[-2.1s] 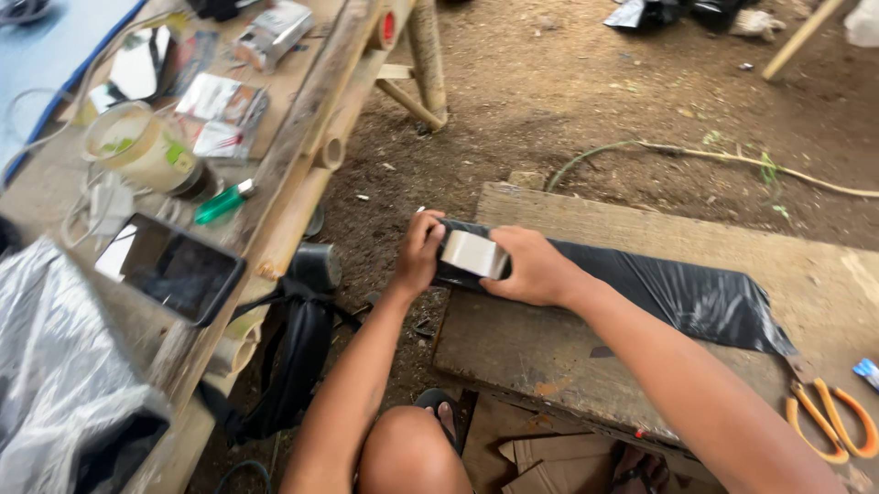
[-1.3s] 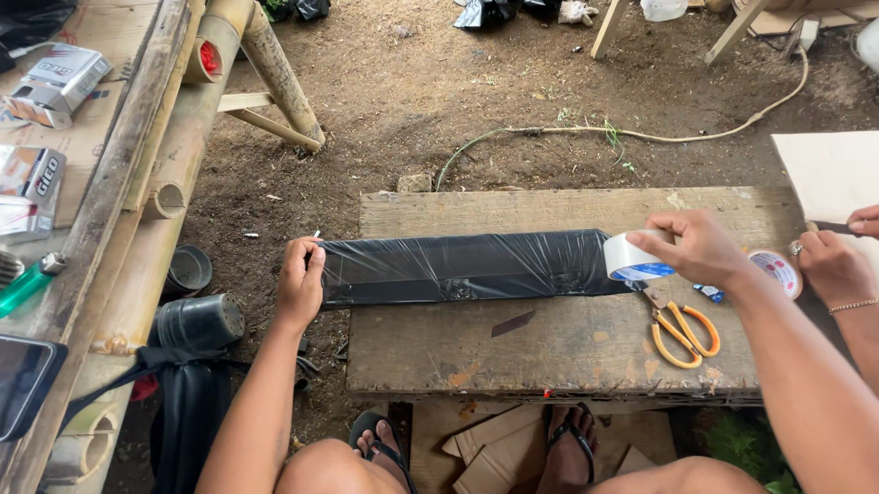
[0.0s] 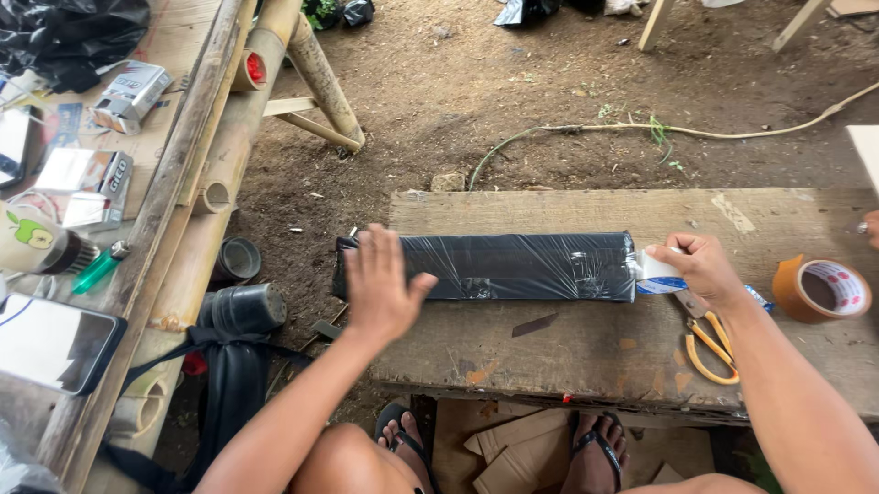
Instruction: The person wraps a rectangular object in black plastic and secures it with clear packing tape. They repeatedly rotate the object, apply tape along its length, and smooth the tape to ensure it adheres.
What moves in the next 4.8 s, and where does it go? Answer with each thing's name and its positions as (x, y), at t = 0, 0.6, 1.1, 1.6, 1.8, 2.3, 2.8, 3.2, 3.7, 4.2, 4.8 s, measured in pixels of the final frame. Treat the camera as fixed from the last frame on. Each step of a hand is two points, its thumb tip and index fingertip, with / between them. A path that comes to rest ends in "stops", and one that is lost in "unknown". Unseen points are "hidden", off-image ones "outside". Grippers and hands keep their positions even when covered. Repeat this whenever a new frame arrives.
long box wrapped in black plastic: (488, 266) (491, 250) (433, 216) (132, 342) (248, 344) (355, 231) (366, 170) (383, 233) (430, 273) (440, 328) outside
clear packing tape roll: (662, 270) (649, 258) (621, 190) hidden hidden hidden outside outside outside (610, 129) (724, 295)
left hand: (429, 273)/(385, 227) (626, 301)/(637, 220) (581, 252)/(600, 107) unknown
right hand: (649, 251)/(674, 265) (641, 240)/(658, 251) (616, 154)/(625, 183) unknown

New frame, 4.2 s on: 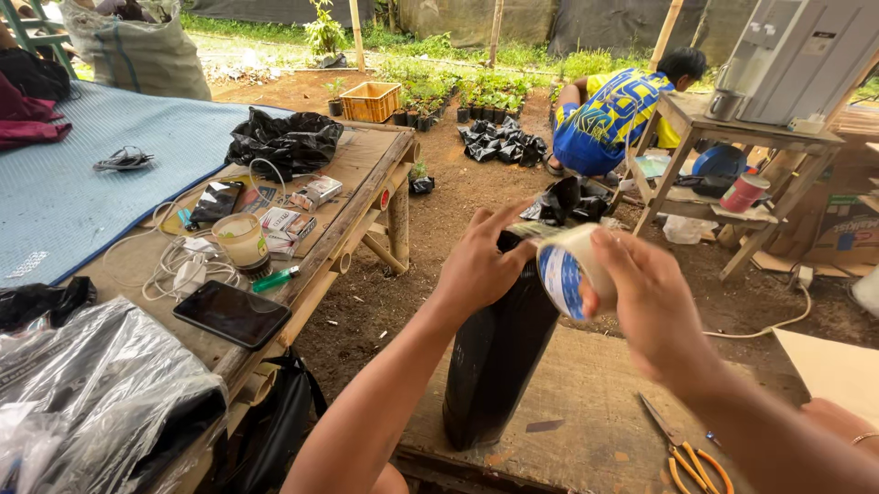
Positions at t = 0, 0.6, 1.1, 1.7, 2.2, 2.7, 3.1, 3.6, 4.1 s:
long box wrapped in black plastic: (501, 346) (494, 367) (502, 370) (459, 371) (387, 363) (503, 339) (516, 363) (527, 358) (525, 361)
clear packing tape roll: (574, 272) (605, 332) (587, 387) (516, 320) (425, 282) (423, 299) (432, 319) (436, 302) (471, 312)
left hand: (540, 247)/(526, 195) (543, 326)/(544, 296) (537, 345)/(543, 299) (471, 325)/(486, 277) (408, 316)/(400, 251) (423, 325)/(398, 285) (428, 345)/(412, 307) (433, 325)/(408, 292) (420, 302)/(420, 305)
right hand: (606, 231)/(571, 256) (648, 293)/(623, 328) (613, 365)/(605, 390) (534, 309)/(513, 298) (484, 384)/(479, 388) (594, 316)/(615, 306) (576, 338)/(595, 328) (441, 314)/(449, 300) (476, 325)/(481, 314)

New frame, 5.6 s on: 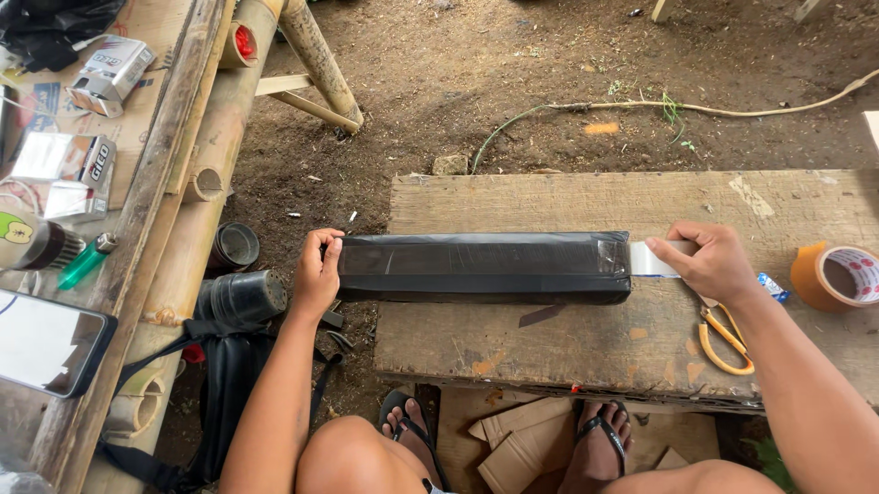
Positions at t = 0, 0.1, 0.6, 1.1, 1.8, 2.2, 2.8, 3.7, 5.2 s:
clear packing tape roll: (659, 258) (663, 262) (667, 282) (682, 282) (720, 265) (715, 231) (707, 269) (710, 249) (517, 434)
small dark cutter blade: (541, 314) (541, 314) (541, 314) (541, 314) (541, 314) (541, 314) (541, 314) (667, 275) hidden
left hand: (337, 239)/(335, 245) (337, 242)/(335, 246) (398, 247)/(338, 220) (688, 329)/(648, 247) (649, 260)/(677, 235) (663, 246)/(684, 227) (676, 277)/(693, 261) (678, 260)/(689, 248) (502, 366)/(519, 349)
right hand: (653, 244)/(670, 260) (652, 246)/(670, 262) (663, 254)/(672, 272) (660, 260)/(676, 265) (713, 260)/(727, 249) (727, 241)/(739, 251) (583, 363)/(570, 348) (675, 280)/(674, 281) (535, 449)/(523, 327)

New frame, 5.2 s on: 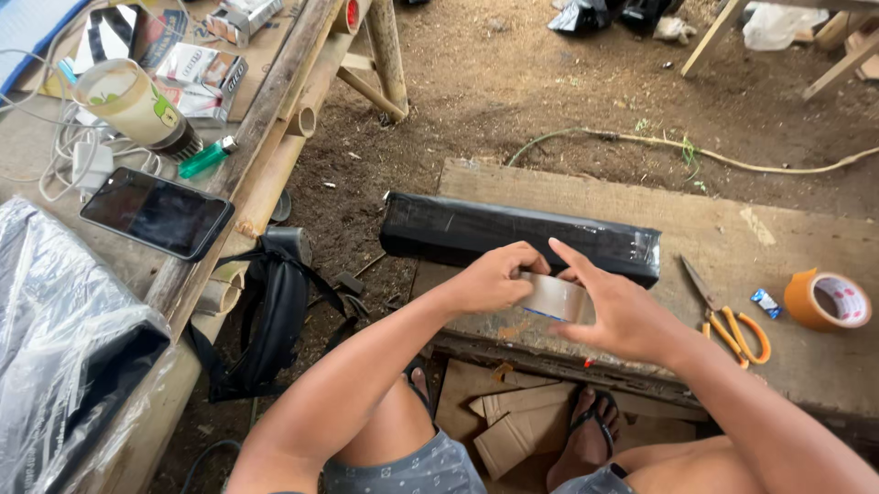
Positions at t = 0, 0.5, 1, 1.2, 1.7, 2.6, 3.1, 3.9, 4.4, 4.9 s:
long box wrapped in black plastic: (519, 233) (519, 233) (516, 242) (522, 228) (583, 166) (574, 211) (599, 219) (590, 218) (582, 259) (582, 259)
clear packing tape roll: (551, 296) (565, 323) (606, 354) (614, 344) (614, 344) (614, 344) (614, 344) outside (654, 30) (669, 56)
left hand: (525, 284)/(541, 273) (535, 302)/(552, 268) (478, 271)/(497, 201) (480, 267)/(486, 192) (561, 293)/(538, 174) (630, 190)/(603, 112) (609, 177)/(609, 90) (635, 213)/(589, 117) (565, 188)/(537, 146) outside/(538, 30)
right hand: (552, 334)/(556, 237) (564, 329)/(549, 288) (569, 353)/(580, 303) (583, 330)/(616, 331) (559, 273)/(601, 180) (557, 308)/(553, 232) (612, 310)/(622, 311) outside (714, 56)/(642, 8) (707, 63)/(645, 41)

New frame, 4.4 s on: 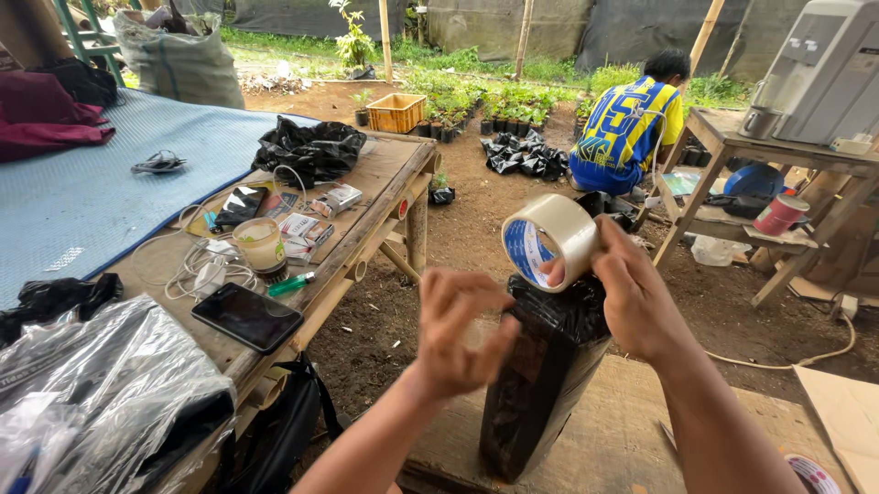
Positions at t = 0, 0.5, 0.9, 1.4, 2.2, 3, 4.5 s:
long box wrapped in black plastic: (543, 377) (543, 377) (543, 377) (538, 381) (535, 380) (544, 398) (586, 425)
clear packing tape roll: (549, 243) (554, 253) (556, 257) (564, 280) (569, 287) (580, 311) (697, 400)
left hand: (521, 315)/(507, 294) (565, 200)/(510, 237) (566, 199)/(539, 232) (531, 257)/(547, 271) (528, 264)/(524, 288) (561, 332)/(561, 277) (623, 366)/(636, 283)
right hand: (601, 259)/(565, 233) (599, 262)/(568, 248) (608, 263)/(574, 245) (559, 280)/(585, 263) (593, 276)/(609, 261) (618, 314)/(610, 285) (685, 340)/(660, 360)

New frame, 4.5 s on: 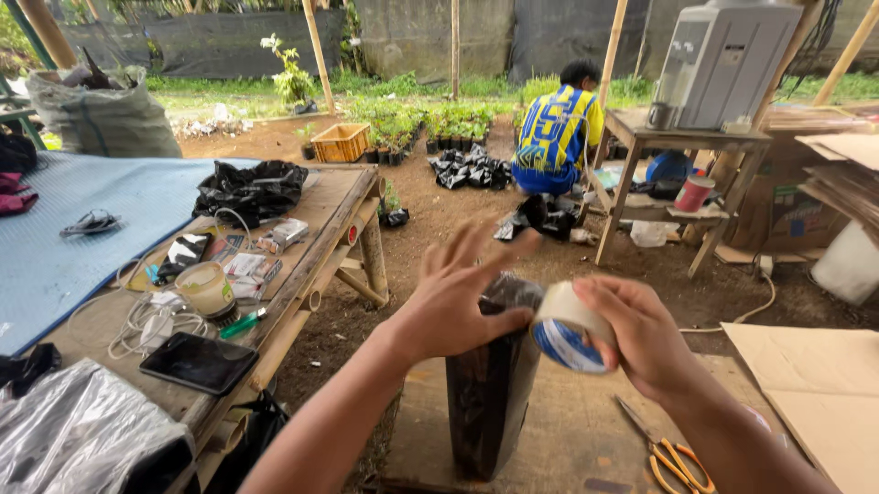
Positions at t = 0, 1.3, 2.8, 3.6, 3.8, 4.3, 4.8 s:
long box wrapped in black plastic: (492, 377) (430, 328) (469, 398) (465, 380) (472, 380) (466, 393) (485, 403)
clear packing tape roll: (575, 328) (507, 348) (380, 364) (420, 363) (429, 366) (476, 380) (634, 420)
left hand: (531, 322)/(531, 242) (457, 350)/(477, 290) (384, 396)/(369, 353) (363, 389)/(363, 336) (371, 366)/(371, 350) (379, 354)/(376, 359) (387, 358)/(383, 362)
right hand: (578, 286)/(565, 310) (510, 294)/(494, 322) (566, 376)/(582, 377) (413, 377)/(425, 362) (429, 384)/(439, 363) (474, 395)/(483, 381) (637, 411)/(653, 425)

